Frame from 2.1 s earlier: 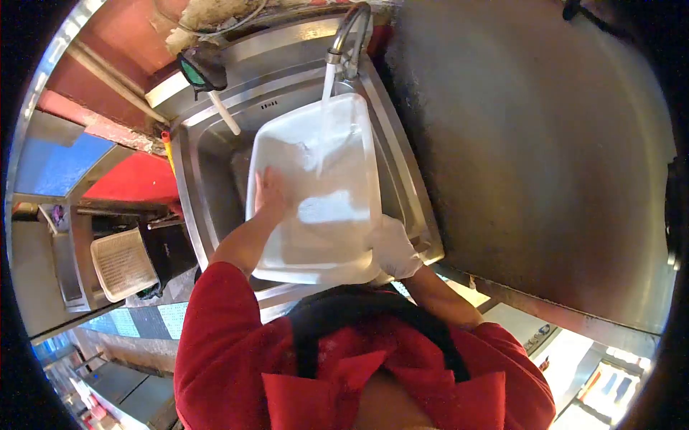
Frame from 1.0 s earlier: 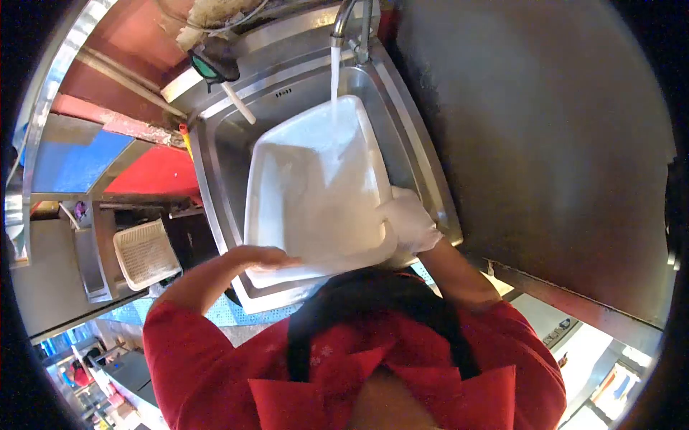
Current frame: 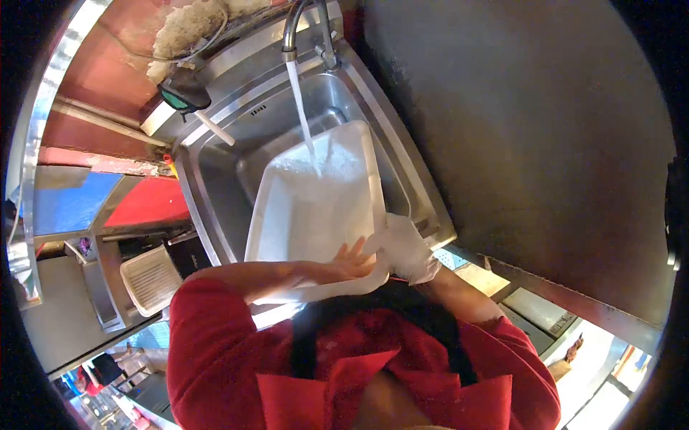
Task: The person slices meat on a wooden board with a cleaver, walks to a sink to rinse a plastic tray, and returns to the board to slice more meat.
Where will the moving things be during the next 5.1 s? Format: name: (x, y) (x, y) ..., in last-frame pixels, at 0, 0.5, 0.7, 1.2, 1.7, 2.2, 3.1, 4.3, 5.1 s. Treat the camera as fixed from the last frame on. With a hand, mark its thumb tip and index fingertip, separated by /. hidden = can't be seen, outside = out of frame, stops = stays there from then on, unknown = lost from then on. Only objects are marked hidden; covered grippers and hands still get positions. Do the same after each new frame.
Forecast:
white plastic tub: (318, 213) (308, 212) (318, 202) (266, 219) (238, 235) (226, 255) (497, 367) (627, 314) (620, 322)
metal faucet handle: (329, 56) (329, 56) (329, 56) (332, 46) (322, 39) (287, 105) hidden hidden hidden
left hand: (363, 284)/(375, 261) (257, 241)/(246, 229) (290, 251)/(287, 239) (248, 265)/(255, 256) (238, 297)/(242, 283) (233, 325)/(234, 304) (425, 372)/(434, 349) (636, 277)/(642, 272) (582, 184)/(579, 179)
right hand: (369, 245)/(368, 237) (342, 220)/(339, 217) (282, 175)/(299, 191) (333, 41)/(337, 45) (327, 28)/(333, 36) (383, 252)/(383, 234) (536, 404)/(534, 383) (613, 348)/(615, 346) (637, 301)/(636, 302)

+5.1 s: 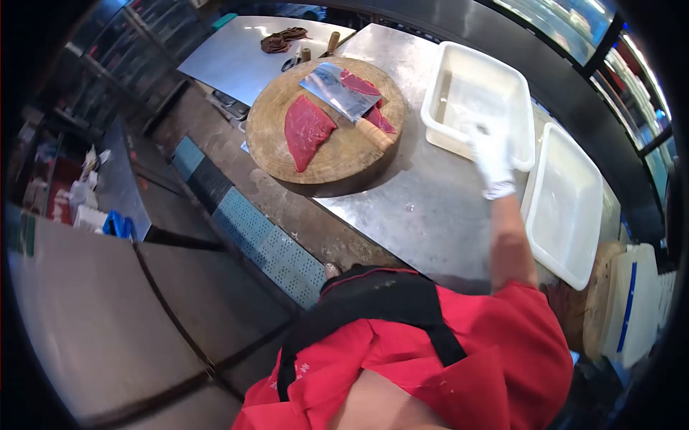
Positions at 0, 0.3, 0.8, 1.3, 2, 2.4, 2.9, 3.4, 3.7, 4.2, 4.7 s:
white plastic tub: (478, 105) (483, 132) stops
steel cleaver with wooden handle: (340, 95) (328, 88) (340, 42) (374, 79) (366, 41) (331, 49) (308, 85) (314, 96) (310, 94) (302, 71) (318, 84)
left hand: (304, 335)/(298, 333) (266, 278)/(263, 276) (276, 260)/(273, 259) (244, 183)/(239, 176) (314, 138)/(315, 113) (308, 126)/(307, 104) (313, 129)/(312, 108) (308, 150)/(308, 133) (301, 146)/(303, 133) (314, 130)/(312, 102) (313, 129)/(310, 107)
right hand: (467, 126)/(465, 122) (356, 137)/(363, 115) (363, 83)/(365, 88) (388, 106)/(382, 119) (378, 64)/(376, 73) (362, 90)/(366, 94) (357, 142)/(360, 125) (370, 154)/(370, 134) (365, 146)/(365, 129) (322, 111)/(329, 113) (367, 141)/(368, 135)

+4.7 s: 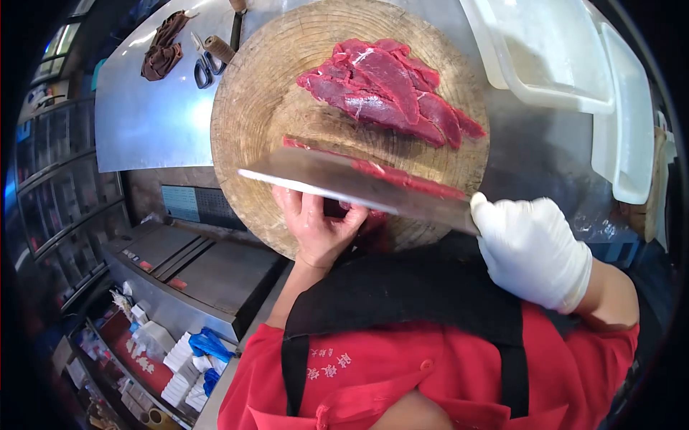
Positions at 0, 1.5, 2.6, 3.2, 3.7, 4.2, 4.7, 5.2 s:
steel cleaver with wooden handle: (357, 187) (359, 200) (338, 188) (302, 184) (332, 123) (356, 204) (261, 166) (347, 202)
chunk of raw red meat: (350, 204) (339, 165) (345, 205) (318, 160) (342, 193) (332, 167) (327, 193) (347, 217)
left hand: (355, 192)/(326, 167) (357, 201)/(333, 179) (358, 194)/(326, 174) (358, 208)/(335, 187) (353, 195)/(326, 176) (356, 205)/(330, 187) (351, 188)/(320, 164) (348, 199)/(323, 182)
right hand: (493, 235)/(494, 228) (497, 241)/(485, 210) (476, 233)/(477, 229) (428, 212)/(431, 205) (461, 188)/(460, 183) (493, 244)/(494, 239) (356, 202)/(356, 185) (480, 242)/(483, 235)

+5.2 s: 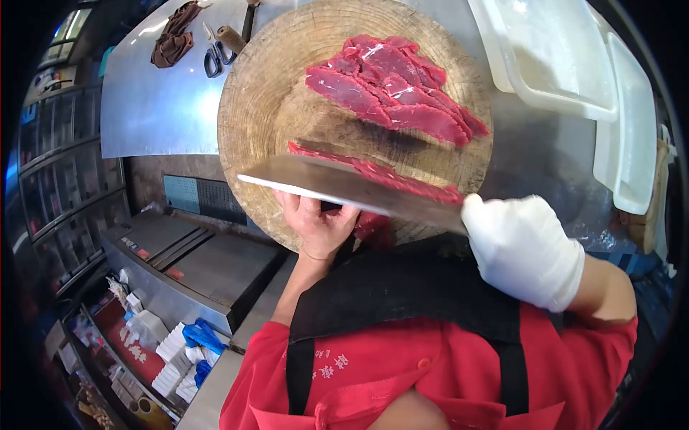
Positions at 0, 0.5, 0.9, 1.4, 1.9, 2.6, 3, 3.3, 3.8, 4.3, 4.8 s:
steel cleaver with wooden handle: (351, 190) (337, 190) (300, 161) (364, 201) (269, 161) (355, 202) (346, 198) (264, 157) (353, 201) (330, 194) (340, 148)
chunk of raw red meat: (350, 209) (326, 159) (341, 186) (341, 164) (329, 193) (342, 168) (333, 166) (329, 192) (347, 172) (324, 165) (347, 195)
left hand: (351, 191)/(328, 171) (357, 207)/(339, 188) (348, 184)/(325, 169) (351, 196)/(333, 181) (348, 182)/(325, 162) (352, 198)/(336, 182) (351, 200)/(331, 185) (348, 184)/(326, 167) (349, 194)/(332, 182) (353, 200)/(330, 180) (344, 184)/(327, 176)
right hand: (481, 236)/(484, 229) (469, 221)/(470, 214) (417, 196)/(417, 184) (497, 244)/(500, 240) (370, 199)/(369, 182) (483, 247)/(482, 233) (476, 232)/(472, 210) (361, 192)/(357, 177) (484, 242)/(483, 233) (461, 230)/(459, 216) (463, 198)/(462, 187)

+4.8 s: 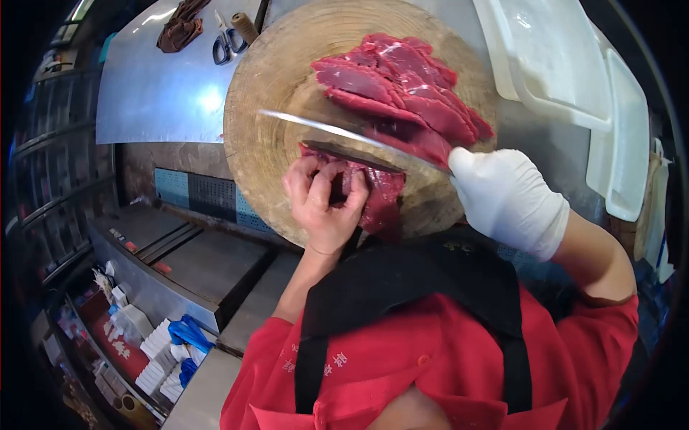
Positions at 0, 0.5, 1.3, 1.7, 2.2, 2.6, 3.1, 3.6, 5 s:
steel cleaver with wooden handle: (355, 138) (371, 195) (341, 118) (372, 197) (283, 150) (348, 153) (360, 195) (318, 166) (337, 147)
chunk of raw red meat: (357, 185) (350, 163) (359, 189) (353, 166) (341, 186) (362, 194) (350, 167) (355, 193) (358, 193)
left hand: (354, 174)/(339, 165) (361, 192)/(345, 173) (357, 180)/(343, 172) (357, 193)/(343, 178) (356, 184)/(340, 169) (358, 183)/(343, 175) (356, 198)/(342, 183) (354, 184)/(342, 178) (352, 185)/(340, 174)
right hand: (472, 191)/(471, 181) (497, 232)/(501, 225) (457, 180)/(462, 174) (500, 238)/(502, 229) (365, 194)/(365, 177) (474, 206)/(472, 193) (491, 234)/(489, 223) (434, 199)/(435, 189) (445, 188)/(446, 178)

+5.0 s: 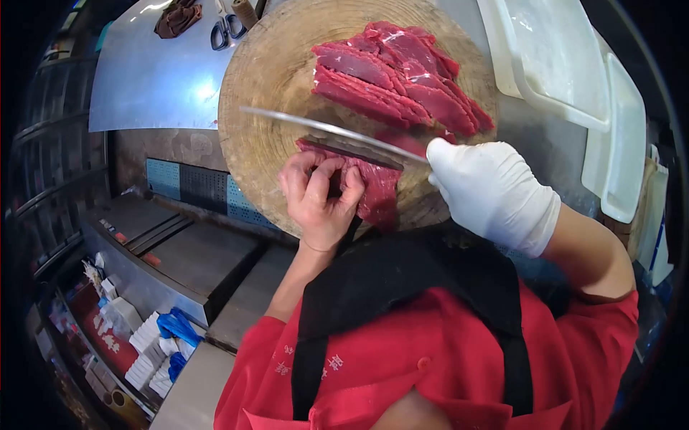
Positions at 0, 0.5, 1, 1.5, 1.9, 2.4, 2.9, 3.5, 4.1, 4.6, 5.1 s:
steel cleaver with wooden handle: (336, 131) (371, 194) (280, 143) (360, 189) (348, 185) (339, 132) (372, 196) (309, 170) (370, 200) (277, 152) (369, 202)
chunk of raw red meat: (355, 181) (352, 160) (338, 182) (352, 163) (339, 158) (355, 182) (346, 163) (352, 196) (349, 166) (342, 190) (349, 171)
left hand: (350, 173)/(337, 160) (357, 188)/(340, 172) (349, 175)/(335, 160) (359, 186)/(340, 170) (356, 193)/(336, 175) (352, 178)/(338, 171) (351, 192)/(336, 174) (355, 182)/(328, 167) (352, 192)/(335, 177) (351, 180)/(337, 172) (350, 194)/(334, 180)
right hand: (446, 176)/(447, 166) (505, 241)/(493, 209) (366, 183)/(372, 171) (487, 236)/(487, 229) (476, 224)/(481, 219) (450, 178)/(447, 166) (496, 238)/(502, 237) (411, 209)/(417, 201) (501, 245)/(499, 234) (368, 188)/(371, 175) (491, 241)/(496, 243)

